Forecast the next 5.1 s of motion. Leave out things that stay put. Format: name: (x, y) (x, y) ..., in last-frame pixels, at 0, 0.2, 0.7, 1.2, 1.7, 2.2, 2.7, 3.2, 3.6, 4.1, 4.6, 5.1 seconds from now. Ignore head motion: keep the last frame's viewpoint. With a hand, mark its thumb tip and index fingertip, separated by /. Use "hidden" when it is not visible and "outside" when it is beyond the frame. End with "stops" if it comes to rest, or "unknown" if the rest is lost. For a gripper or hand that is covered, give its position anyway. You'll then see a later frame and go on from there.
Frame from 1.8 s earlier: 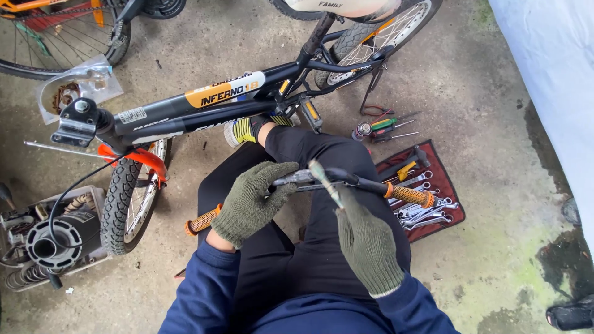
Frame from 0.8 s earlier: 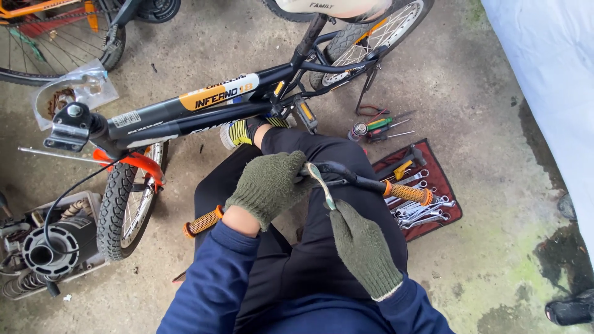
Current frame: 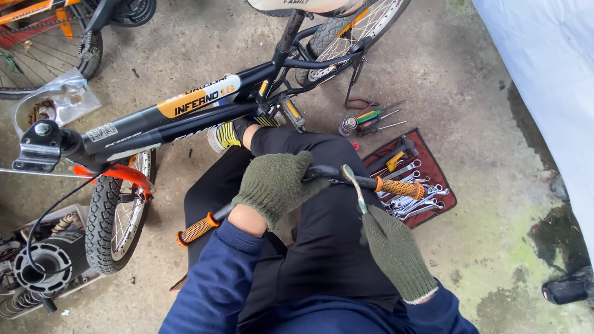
black handlebar with orange grips: (306, 173) (306, 168) (301, 165) (304, 167) (304, 165) stops
white and green toothbrush: (357, 189) (349, 180) (341, 182) (344, 186) (354, 191) (357, 192) (353, 192) (350, 186) (357, 191) (359, 191) (366, 190) (375, 189)
left hand: (324, 182)/(300, 170) (328, 178)/(310, 162) (321, 175)/(304, 160) (322, 177)/(305, 162) (321, 175)/(302, 162) (321, 175)/(303, 159) (317, 174)/(300, 158) (320, 175)/(302, 160) (320, 174)/(301, 161) (319, 173)/(300, 162) (321, 174)/(302, 160) (317, 170)/(301, 157)
right hand: (365, 222)/(363, 214) (355, 214)/(365, 176) (344, 214)/(345, 179) (347, 217)/(347, 184) (359, 219)/(356, 185) (364, 223)/(362, 190) (354, 223)/(355, 189) (350, 219)/(353, 184) (359, 222)/(363, 186) (361, 218)/(364, 191) (369, 218)/(372, 186) (379, 218)/(383, 184)

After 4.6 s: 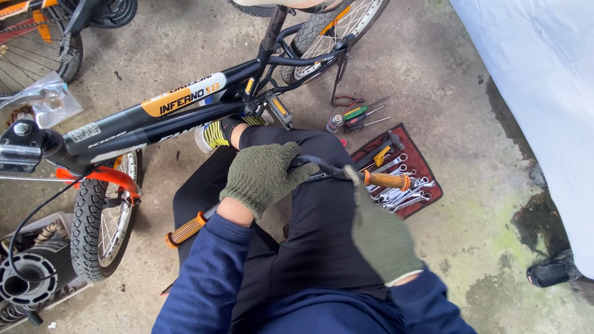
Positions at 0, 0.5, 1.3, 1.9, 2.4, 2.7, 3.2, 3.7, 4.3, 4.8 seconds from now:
black handlebar with orange grips: (292, 161) (292, 160) (290, 152) (282, 134) (276, 150) (276, 150) (276, 151) (271, 154) (265, 156) (264, 157)
white and green toothbrush: (356, 187) (365, 186) (359, 189) (356, 187) (365, 178) (361, 184) (358, 184) (349, 186) (354, 180) (326, 190)
left hand: (311, 172)/(293, 159) (308, 168)/(292, 156) (306, 158)/(288, 146) (272, 143)/(276, 123) (274, 160)/(269, 143) (270, 161)/(267, 145) (270, 162)/(267, 145) (292, 203)/(284, 176) (286, 213)/(285, 199) (287, 211)/(285, 201)
right hand: (360, 215)/(363, 183) (369, 214)/(373, 181) (364, 220)/(372, 193) (364, 220)/(367, 189) (366, 212)/(375, 201) (373, 214)/(374, 184) (366, 216)/(371, 188) (368, 208)/(357, 195) (359, 206)/(364, 213) (341, 218)/(341, 193)

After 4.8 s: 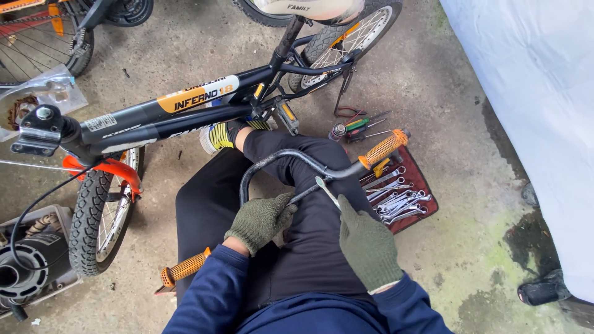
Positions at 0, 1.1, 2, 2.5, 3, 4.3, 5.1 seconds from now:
white and green toothbrush: (329, 193) (332, 195) (314, 200) (306, 205) (297, 203) (266, 220) (274, 242)
left hand: (291, 212)/(288, 203) (250, 190)/(227, 175) (244, 186)/(253, 178) (247, 188)/(253, 178) (228, 177)/(246, 176) (251, 180)/(246, 182) (238, 183)/(249, 184)
right hand: (343, 221)/(345, 196) (345, 221)/(348, 202) (331, 224)/(333, 212) (324, 229)/(328, 213) (316, 233)/(314, 207) (283, 237)/(287, 226) (291, 250)/(295, 236)

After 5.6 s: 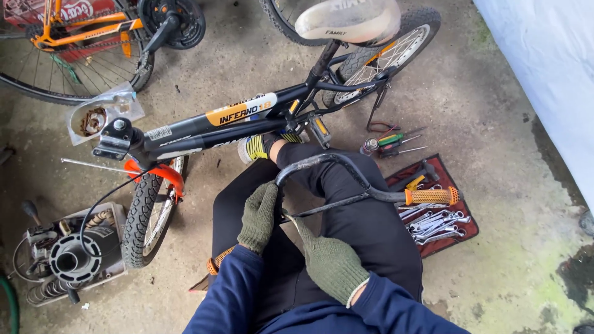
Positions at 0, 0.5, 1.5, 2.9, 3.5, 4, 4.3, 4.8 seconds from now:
white and green toothbrush: (296, 225) (294, 221) (317, 223) (292, 220) (294, 208) (306, 204) (325, 196) (335, 194)
left hand: (281, 182)/(283, 190) (282, 181)/(284, 188) (276, 191)/(283, 185) (274, 192)/(285, 186) (278, 194)/(278, 171) (276, 192)/(287, 178) (278, 193)/(288, 184) (277, 193)/(291, 192)
right hand: (313, 246)/(317, 233) (319, 246)/(323, 233) (332, 249)/(337, 236) (308, 246)/(287, 240) (302, 230)/(285, 231) (320, 212)/(298, 211) (338, 204)/(316, 200) (350, 205)/(332, 198)

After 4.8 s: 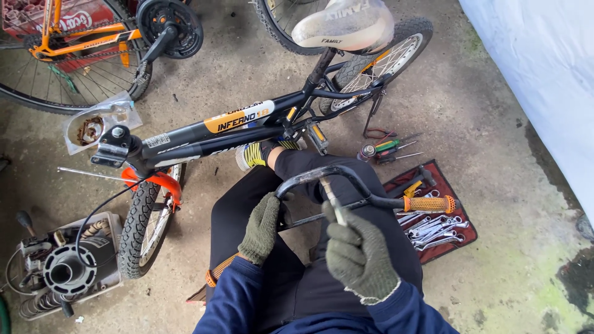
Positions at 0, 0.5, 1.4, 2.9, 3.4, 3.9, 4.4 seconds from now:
white and green toothbrush: (333, 201) (352, 198) (351, 199) (372, 195) (373, 195) (380, 202) (381, 204)
right hand: (348, 212)/(330, 206) (368, 206)/(350, 199) (367, 207)/(345, 201) (382, 209)/(383, 193) (382, 209)/(384, 195) (392, 217)/(394, 203) (394, 218)/(394, 203)

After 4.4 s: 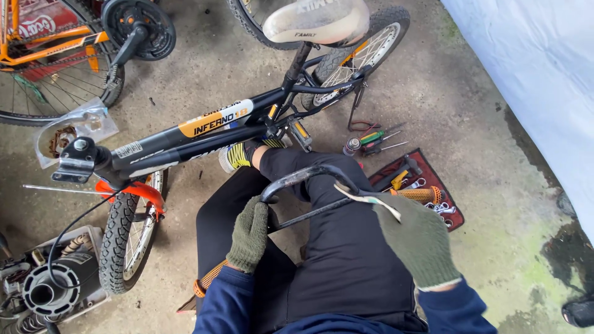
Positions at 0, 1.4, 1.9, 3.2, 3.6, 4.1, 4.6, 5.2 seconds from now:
black handlebar with orange grips: (295, 177) (300, 179) (320, 183) (296, 165) (272, 154) (272, 158) (268, 158) (265, 159)
white and green toothbrush: (368, 199) (359, 195) (379, 198) (338, 181) (309, 183) (313, 175) (329, 165) (310, 176)
left hand: (263, 206)/(276, 201) (266, 208)/(275, 198) (333, 193)/(324, 175) (293, 190)/(286, 169) (269, 178)/(267, 160) (271, 183)/(268, 163) (268, 183)/(266, 160) (244, 168)/(261, 158)
right hand: (381, 212)/(381, 197) (368, 208)/(373, 194) (382, 212)/(390, 196) (344, 214)/(336, 207) (325, 221)/(313, 203) (329, 209)/(318, 194) (344, 198)/(335, 173) (329, 209)/(319, 183)

